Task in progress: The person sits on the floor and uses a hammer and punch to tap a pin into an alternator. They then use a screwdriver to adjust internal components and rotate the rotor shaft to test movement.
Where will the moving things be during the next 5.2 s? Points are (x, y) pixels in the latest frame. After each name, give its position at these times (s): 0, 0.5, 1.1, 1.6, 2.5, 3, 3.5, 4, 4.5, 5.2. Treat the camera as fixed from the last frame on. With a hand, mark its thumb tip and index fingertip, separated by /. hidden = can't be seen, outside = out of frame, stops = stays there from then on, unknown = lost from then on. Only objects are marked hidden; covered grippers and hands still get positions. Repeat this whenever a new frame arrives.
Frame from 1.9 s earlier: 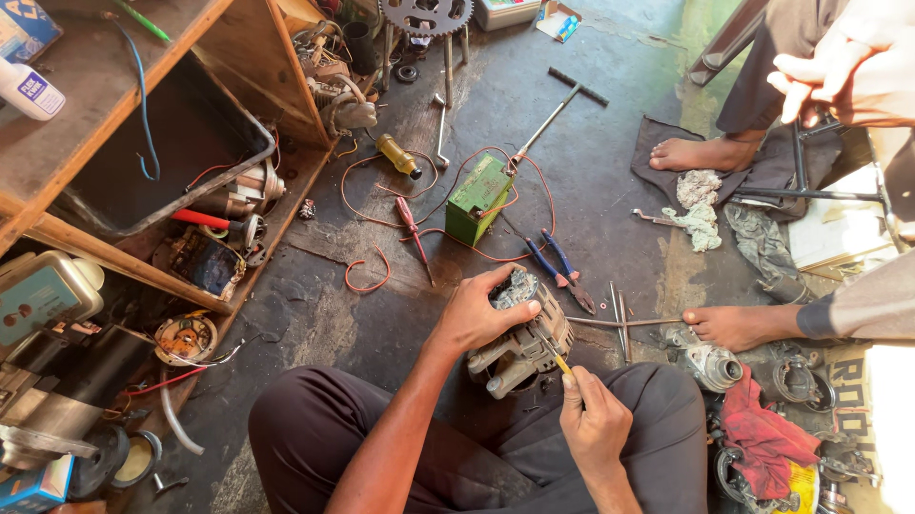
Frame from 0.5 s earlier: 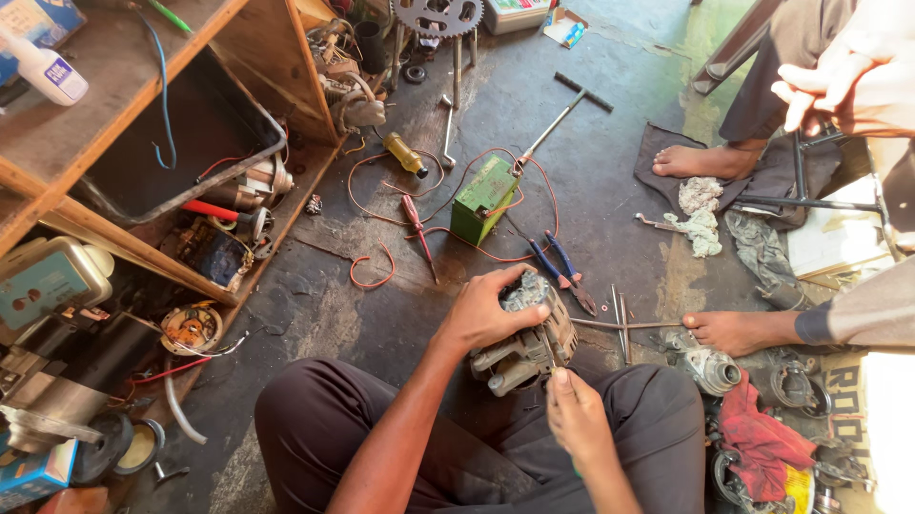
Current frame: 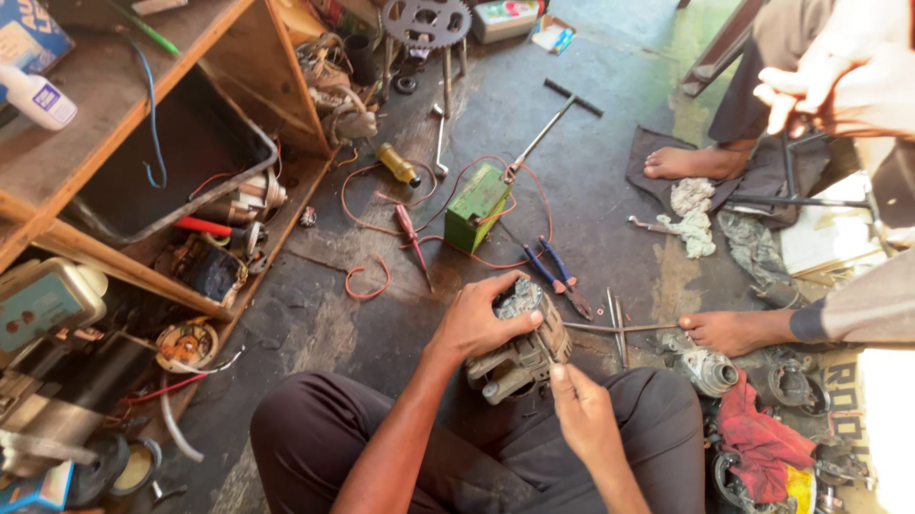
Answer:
green-handled screwdriver with yellow shaft: (559, 371) (563, 376) (539, 385) (529, 389) (513, 396) (508, 395) (512, 403) (518, 418) (542, 408) (582, 400)
left hand: (537, 318)/(526, 280) (540, 324)/(526, 280) (536, 328)/(530, 282) (534, 340)/(529, 286) (533, 339)/(521, 285) (534, 331)/(519, 285) (535, 319)/(512, 279) (536, 320)/(519, 283) (535, 319)/(518, 283) (538, 335)/(525, 289)
right hand: (558, 368)/(553, 392) (567, 385)/(571, 386) (538, 384)/(526, 398) unknown

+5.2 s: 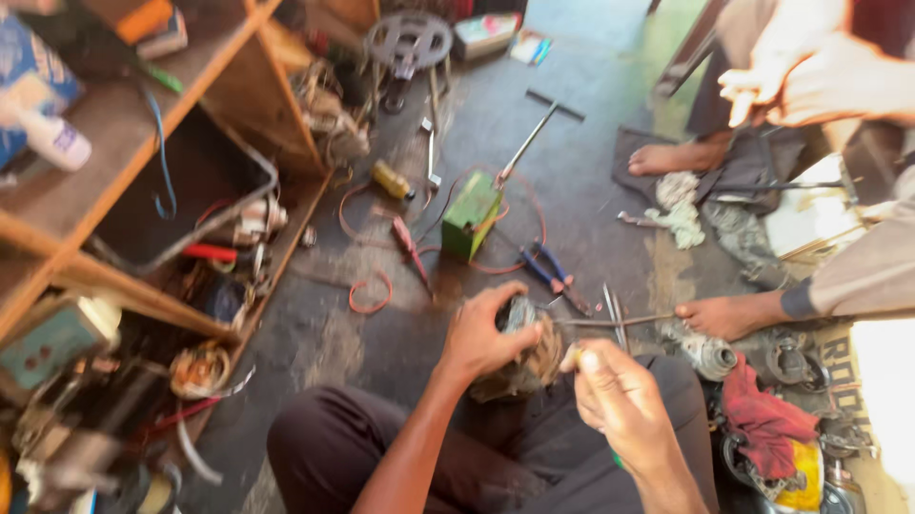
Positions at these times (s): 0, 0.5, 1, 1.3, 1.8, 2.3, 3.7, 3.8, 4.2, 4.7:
grey metal alternator: (520, 351) (522, 345) (524, 344) (524, 345) (517, 350) (529, 361) (532, 343) (533, 340) (541, 348) (541, 349)
green-handled screwdriver with yellow shaft: (589, 393) (598, 393) (593, 379) (591, 380) (583, 360) (578, 380) (598, 393) (591, 397) (603, 420) (611, 390)
left hand: (541, 333)/(525, 290) (545, 357)/(492, 294) (539, 377)/(498, 281) (530, 377)/(509, 285) (483, 302)/(477, 324) (511, 298)/(499, 318) (513, 300)/(531, 287) (516, 300)/(533, 285) (544, 363)/(516, 298) (536, 358)/(516, 319)
right hand: (588, 368)/(569, 378) (587, 394)/(579, 386) (583, 379)/(582, 367) (572, 368)/(570, 349) (562, 333)/(552, 338) (564, 352)/(554, 351) (580, 372)/(573, 377) (572, 379)/(572, 387) (571, 409)/(592, 386) (598, 380)/(599, 362)

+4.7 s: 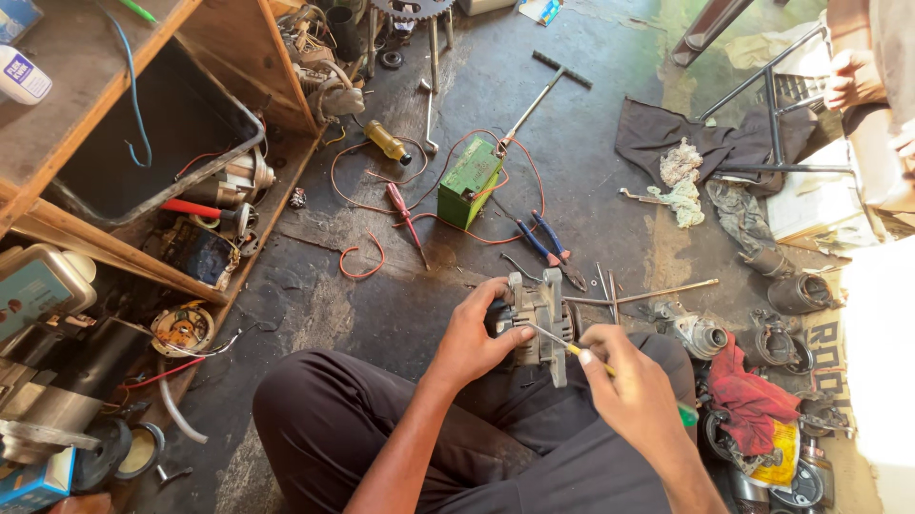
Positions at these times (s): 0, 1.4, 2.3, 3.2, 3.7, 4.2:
grey metal alternator: (533, 323) (540, 329) (536, 335) stops
green-handled screwdriver with yellow shaft: (600, 366) (612, 336) (592, 318) (581, 323) (576, 326) (616, 354)
left hand: (528, 331)/(509, 291) (518, 327)/(522, 300) (514, 349)/(515, 291) (509, 338)/(525, 295) (502, 343)/(527, 296) (503, 343)/(526, 300)
right hand: (589, 355)/(591, 337) (580, 338)/(573, 326) (570, 314)/(576, 289) (551, 319)/(558, 293) (551, 325)/(559, 300) (578, 348)/(569, 331)

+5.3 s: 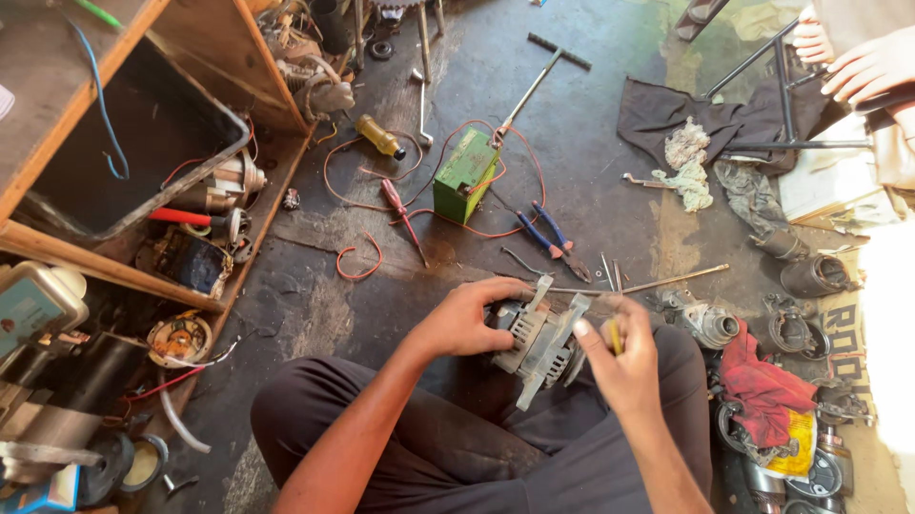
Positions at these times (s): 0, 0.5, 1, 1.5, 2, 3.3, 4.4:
grey metal alternator: (539, 340) (535, 344) (527, 344) (529, 343) (533, 341) (525, 336) (517, 332)
green-handled screwdriver with yellow shaft: (615, 338) (584, 332) (554, 411) (647, 358) (620, 332) (598, 354) (615, 271)
left hand: (509, 339)/(531, 294) (507, 348)/(532, 301) (498, 359)/(511, 285) (497, 353)/(507, 287) (491, 356)/(527, 302) (482, 346)/(524, 304) (473, 338)/(517, 300)
right hand: (575, 324)/(593, 299) (560, 326)/(565, 309) (525, 376)/(541, 358) (610, 348)/(597, 326) (590, 335)/(566, 307) (564, 328)/(556, 310) (581, 297)/(553, 278)

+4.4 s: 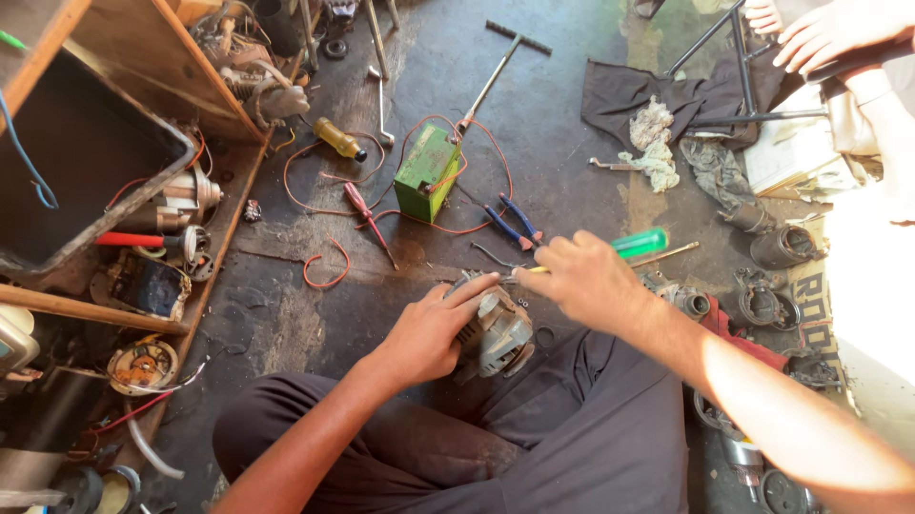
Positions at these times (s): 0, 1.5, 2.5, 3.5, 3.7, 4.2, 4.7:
green-handled screwdriver with yellow shaft: (583, 260) (588, 322) (551, 345) (564, 332) (557, 362) (585, 363) (578, 354)
left hand: (446, 339)/(488, 297) (448, 348)/(500, 288) (460, 332)/(472, 271) (461, 341)/(465, 305) (460, 357)/(454, 298) (498, 341)/(495, 298) (499, 340)/(491, 312)
right hand: (551, 288)/(522, 271) (534, 305)/(521, 290) (532, 298)/(519, 317) (525, 339)/(545, 312) (519, 356)/(541, 320) (552, 351)/(545, 329) (542, 344)/(533, 326)

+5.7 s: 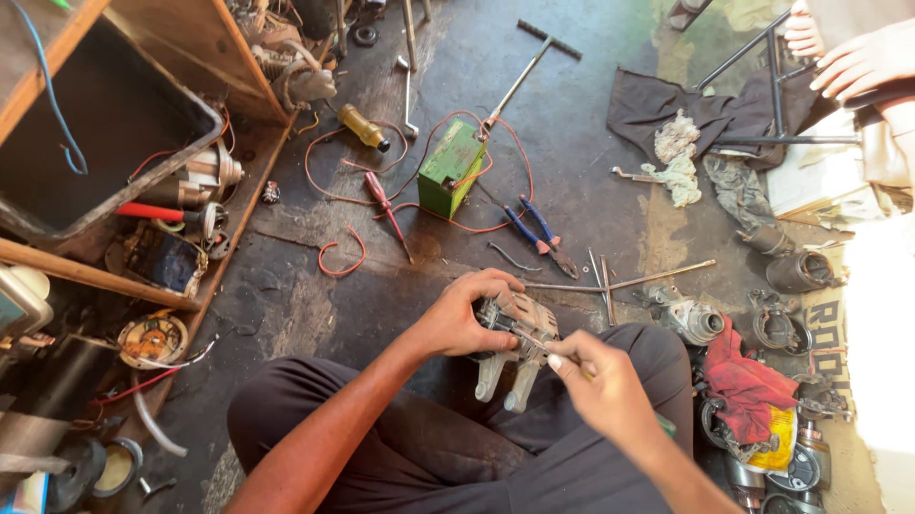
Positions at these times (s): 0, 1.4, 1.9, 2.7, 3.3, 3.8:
green-handled screwdriver with yellow shaft: (595, 380) (603, 371) (660, 356) (592, 371) (572, 380) (663, 341)
left hand: (512, 344)/(512, 314) (503, 378)/(535, 271) (547, 407)/(530, 287) (541, 393)/(550, 365) (560, 399)/(554, 363) (491, 388)/(489, 281)
right hand: (554, 360)/(550, 352) (605, 341)/(583, 344) (698, 338)/(661, 341) (628, 379)/(626, 352) (590, 400)/(591, 365) (743, 360)/(657, 332)

